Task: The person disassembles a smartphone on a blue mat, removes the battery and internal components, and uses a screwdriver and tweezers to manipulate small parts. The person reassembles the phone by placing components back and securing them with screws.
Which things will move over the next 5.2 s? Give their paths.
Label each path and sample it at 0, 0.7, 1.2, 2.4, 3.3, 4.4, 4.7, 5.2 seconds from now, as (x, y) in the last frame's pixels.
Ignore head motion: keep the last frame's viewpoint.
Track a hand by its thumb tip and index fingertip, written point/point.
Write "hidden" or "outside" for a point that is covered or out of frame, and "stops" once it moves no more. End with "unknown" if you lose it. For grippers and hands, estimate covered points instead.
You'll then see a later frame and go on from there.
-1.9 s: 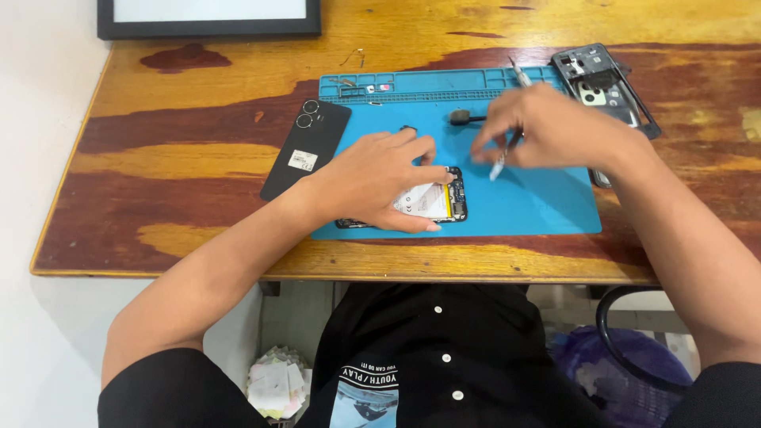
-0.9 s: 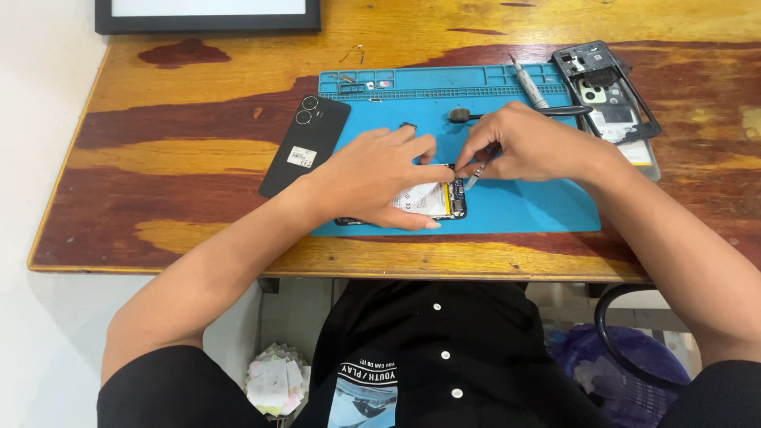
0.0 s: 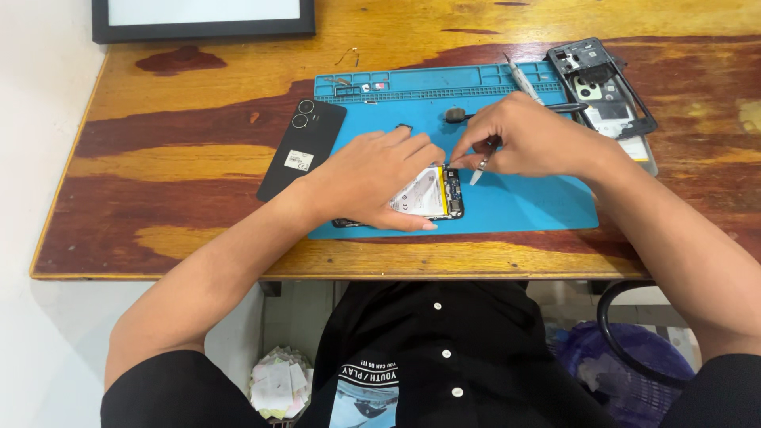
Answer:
metal pry tool: (487, 159) (503, 124) (502, 124) (512, 122) (523, 112) (520, 117) (512, 136) (486, 168)
black cleaning brush: (523, 111) (523, 111) (523, 111) (495, 112) (507, 110) (502, 120) (491, 115) (491, 115)
left hand: (431, 229)/(436, 164) (431, 233)/(445, 175) (433, 231)/(447, 173) (432, 227)/(441, 169) (431, 229)/(446, 176) (431, 227)/(446, 179) (429, 228)/(447, 171) (429, 228)/(446, 170)
right hand: (471, 170)/(458, 163) (490, 127)/(489, 113) (489, 127)/(491, 111) (512, 113)/(490, 105) (536, 113)/(515, 105) (515, 128)/(508, 111) (492, 157)/(475, 153) (488, 174)/(462, 166)

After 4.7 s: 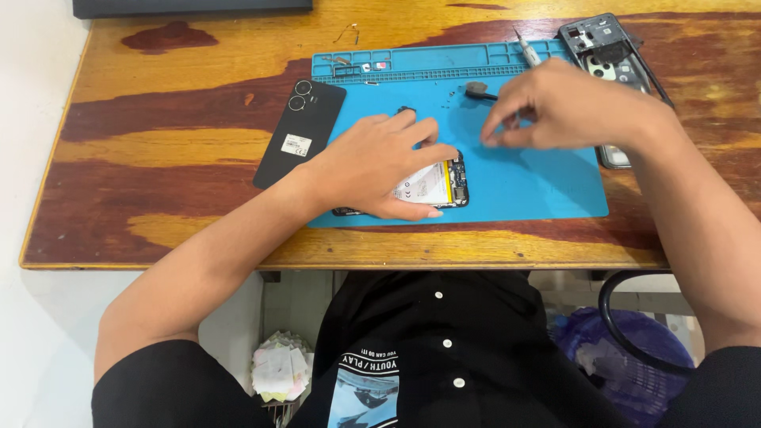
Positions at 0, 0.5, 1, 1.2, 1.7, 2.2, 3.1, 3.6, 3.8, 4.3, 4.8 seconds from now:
metal pry tool: (518, 121) (491, 155) (482, 160) (485, 155) (486, 163) (489, 174) (506, 105) (502, 116) (494, 116) (487, 141) (492, 143)
open phone body with white battery: (405, 184) (405, 184) (405, 184) (405, 184) (405, 184) (405, 184) (405, 184) (406, 182) (405, 182) (464, 191) (465, 188)
left hand: (431, 216)/(451, 157) (432, 216)/(450, 157) (431, 216)/(444, 153) (427, 217)/(445, 161) (433, 217)/(448, 161) (438, 210)/(451, 163) (363, 187)/(366, 132) (370, 217)/(372, 151) (374, 217)/(372, 150) (427, 222)/(425, 161) (424, 227)/(422, 166)
right hand: (498, 142)/(480, 139) (493, 161)/(466, 152) (488, 161)/(467, 156) (498, 153)/(474, 148) (493, 165)/(462, 160) (491, 180)/(461, 171) (498, 120)/(498, 102) (498, 133)/(492, 120) (490, 129)/(483, 116) (482, 153)/(461, 139) (491, 155)/(469, 141)

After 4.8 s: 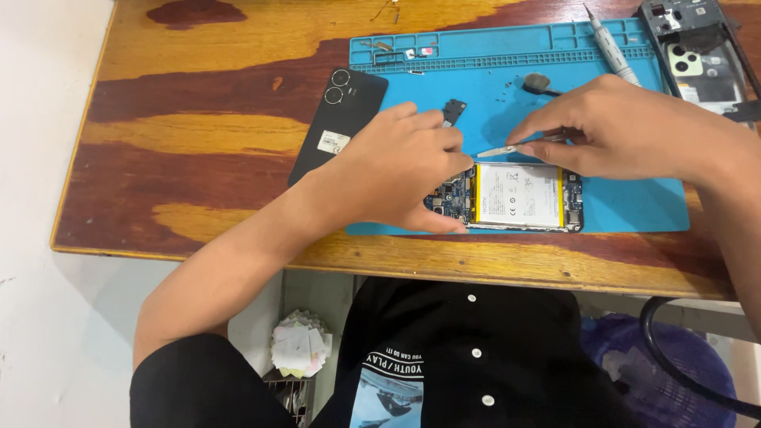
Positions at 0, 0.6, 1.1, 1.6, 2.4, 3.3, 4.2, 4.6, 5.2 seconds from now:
metal pry tool: (537, 144) (533, 147) (528, 149) (526, 150) (519, 147) (529, 148) (542, 127) (556, 110) (556, 114)
left hand: (455, 232)/(457, 167) (455, 236)/(456, 163) (454, 237)/(450, 171) (455, 238)/(452, 171) (455, 238)/(444, 173) (455, 241)/(451, 167) (457, 240)/(459, 162) (451, 176)/(442, 132) (426, 151)/(460, 102)
right hand: (534, 156)/(510, 139) (525, 165)/(505, 150) (524, 174)/(501, 155) (534, 169)/(507, 150) (538, 171)/(505, 150) (525, 173)/(503, 152) (545, 142)/(527, 125) (550, 122)/(539, 108) (541, 117)/(532, 105)

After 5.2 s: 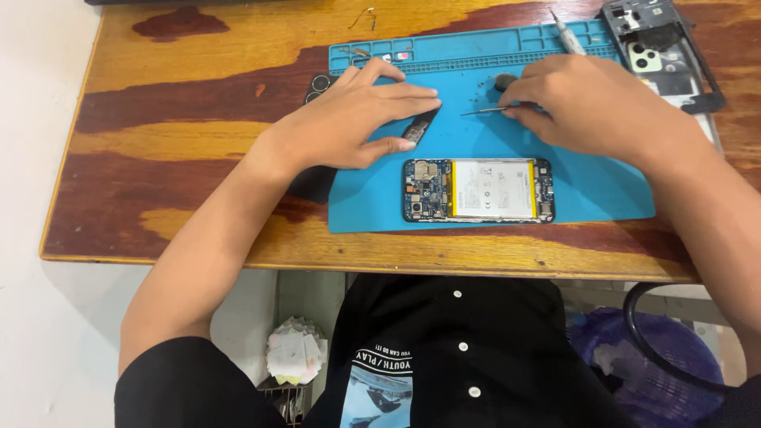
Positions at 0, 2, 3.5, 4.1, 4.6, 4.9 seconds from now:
metal pry tool: (517, 107) (510, 132) stops
black phone midframe: (664, 57) (664, 57) (474, 183) (472, 191) stops
small black and silver speaker module: (421, 124) (388, 90) stops
left hand: (409, 150)/(438, 103) (339, 122)/(314, 77) (408, 208)/(424, 118) (406, 241)/(429, 150) (406, 237)/(423, 150) (406, 237)/(423, 152)

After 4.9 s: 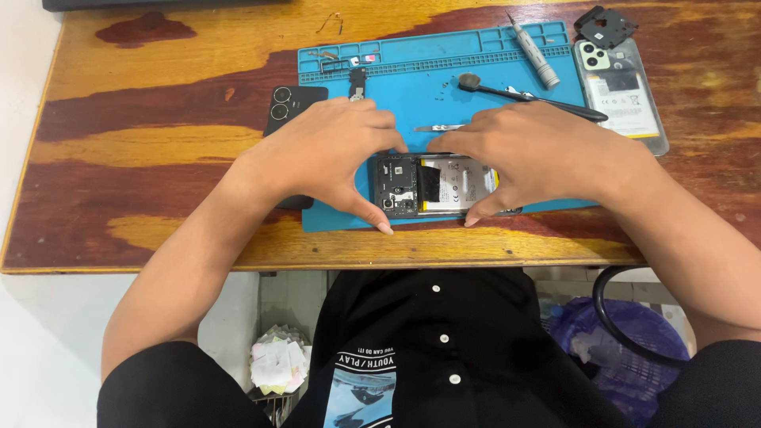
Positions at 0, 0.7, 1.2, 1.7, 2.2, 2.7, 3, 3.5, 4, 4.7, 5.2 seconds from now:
open phone body with white battery: (446, 184) (446, 184) (446, 184) (446, 184) (446, 184) (446, 184) (446, 184) (431, 184) (411, 174) stops
black cleaning brush: (533, 100) (533, 100) (533, 100) (533, 100) (540, 103) (544, 80) stops
black phone midframe: (445, 184) (421, 94) (315, 73) (318, 71) (318, 72) (318, 71) (313, 75) stops
small black cover plate with silver patches: (518, 94) (518, 94) (518, 94) (518, 94) (518, 94) (518, 94) (517, 110) (506, 101) (465, 166) stops
left hand: (383, 234)/(396, 150) (359, 161)/(359, 88) (305, 127)/(250, 104) (324, 124)/(280, 67) (331, 118)/(297, 45) (335, 114)/(309, 45) (396, 163)/(389, 83) (417, 219)/(437, 154) (411, 211)/(427, 150) (434, 222)/(454, 190) (437, 223)/(468, 193)
right hand: (470, 231)/(432, 144) (508, 60)/(513, 46) (503, 81)/(509, 58) (553, 37)/(554, 21) (534, 102)/(527, 86) (532, 94)/(534, 71) (519, 113)/(522, 99) (506, 97)/(489, 81) (477, 161)/(464, 155) (467, 174)/(463, 165) (464, 175)/(468, 160)

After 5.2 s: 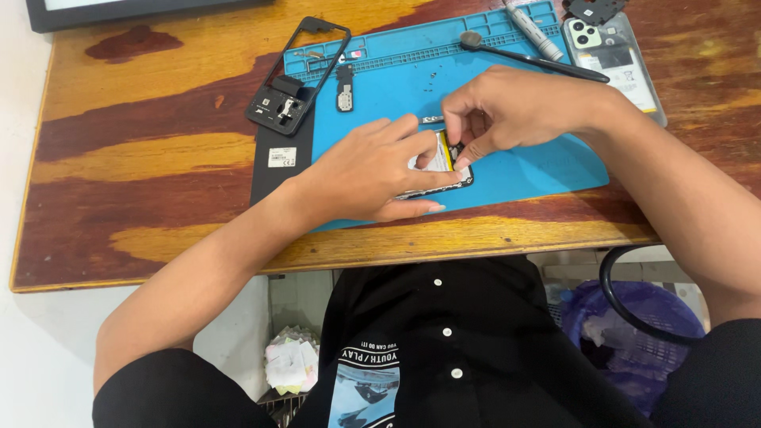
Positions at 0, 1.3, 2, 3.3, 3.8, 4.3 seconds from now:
black phone midframe: (300, 76) (300, 76) (300, 76) (361, 79) (409, 163) (414, 165)
left hand: (436, 215)/(465, 183) (432, 213)/(450, 186) (430, 214)/(445, 163) (328, 149)/(330, 49) (362, 212)/(402, 123) (368, 217)/(408, 128)
right hand: (460, 165)/(464, 150) (456, 167)/(477, 145) (450, 185)/(474, 159) (445, 140)/(461, 74) (458, 196)/(429, 116) (465, 199)/(444, 122)

